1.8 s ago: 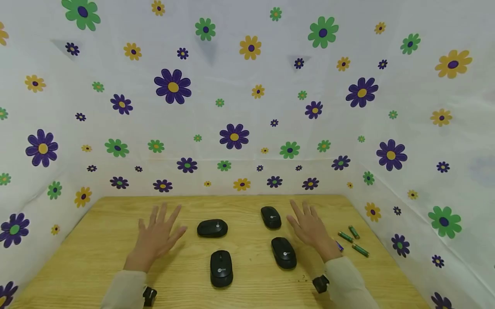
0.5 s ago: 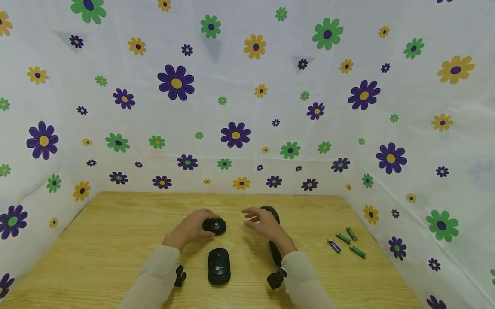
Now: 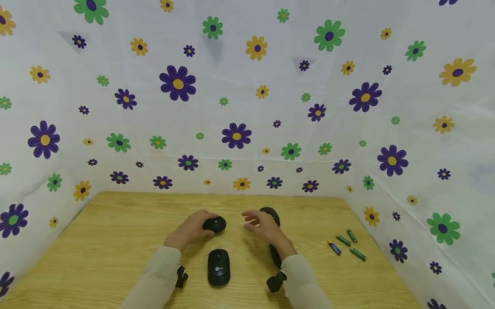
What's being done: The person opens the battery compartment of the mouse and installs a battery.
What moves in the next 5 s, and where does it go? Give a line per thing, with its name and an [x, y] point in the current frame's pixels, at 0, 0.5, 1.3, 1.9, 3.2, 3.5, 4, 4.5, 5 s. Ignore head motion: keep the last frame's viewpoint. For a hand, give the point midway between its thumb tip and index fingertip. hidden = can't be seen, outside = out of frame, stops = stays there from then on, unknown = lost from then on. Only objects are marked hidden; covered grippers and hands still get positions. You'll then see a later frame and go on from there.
black wireless mouse: [213, 225] [216, 216] [224, 218] [224, 220] [223, 221] stops
left hand: [219, 223] [221, 212] [228, 211] [227, 213] [223, 213] stops
right hand: [245, 218] [239, 215] [235, 209] [235, 209] [231, 209] [228, 211] stops

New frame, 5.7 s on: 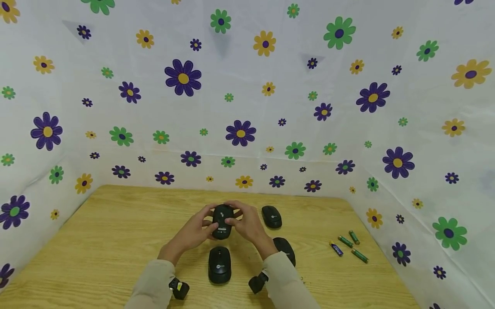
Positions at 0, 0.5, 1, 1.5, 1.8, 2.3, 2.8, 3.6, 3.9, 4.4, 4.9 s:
black wireless mouse: [223, 221] [222, 222] [223, 222] [222, 223] [223, 223] [222, 223] [220, 225] [214, 224] [211, 224] [206, 223] [205, 223]
black battery cover: [225, 211] [225, 211] [225, 211] [225, 212] [226, 211] [226, 210] [228, 204] [233, 204] [234, 206] [234, 209] [234, 211]
left hand: [222, 213] [221, 213] [221, 213] [221, 214] [222, 215] [222, 215] [220, 216] [213, 216] [211, 216] [206, 216] [205, 215]
right hand: [227, 209] [227, 210] [228, 210] [225, 212] [225, 211] [226, 210] [229, 204] [234, 202] [235, 204] [234, 207] [235, 210]

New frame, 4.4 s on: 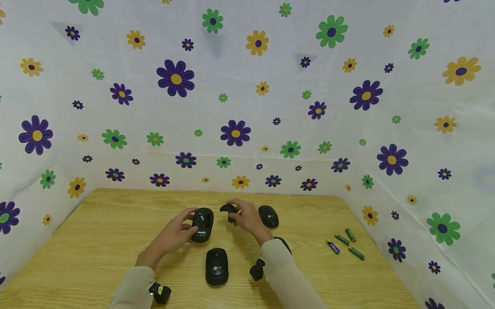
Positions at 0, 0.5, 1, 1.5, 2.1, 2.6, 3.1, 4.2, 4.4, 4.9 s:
right hand: [230, 207] [231, 210] [231, 213] [231, 213] [232, 214] [233, 215] [233, 215] [255, 212] [264, 215] [287, 219]

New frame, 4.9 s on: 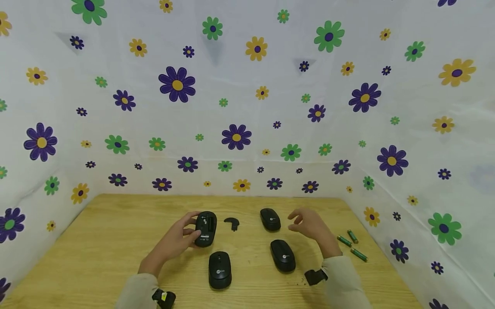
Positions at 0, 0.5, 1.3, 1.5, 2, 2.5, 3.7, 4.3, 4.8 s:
blue and yellow battery: [335, 249] [335, 249] [335, 249] [335, 249] [334, 249] [332, 249] [296, 226] [273, 219] [260, 222]
right hand: [289, 222] [311, 230] [324, 236] [325, 236] [327, 240] [325, 241] [290, 219] [270, 215] [257, 214]

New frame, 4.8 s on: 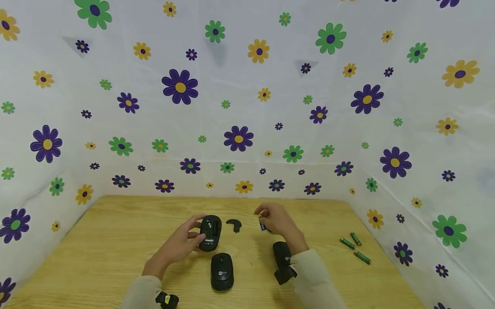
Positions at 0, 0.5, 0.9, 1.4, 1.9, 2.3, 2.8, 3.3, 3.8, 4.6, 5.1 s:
blue and yellow battery: [262, 223] [250, 225] [242, 224] [236, 225] [231, 225] [226, 226] [220, 226] [216, 226] stops
right hand: [259, 216] [247, 218] [241, 218] [235, 218] [229, 218] [225, 218] [219, 217] [216, 218] [216, 218] [216, 215] [215, 213]

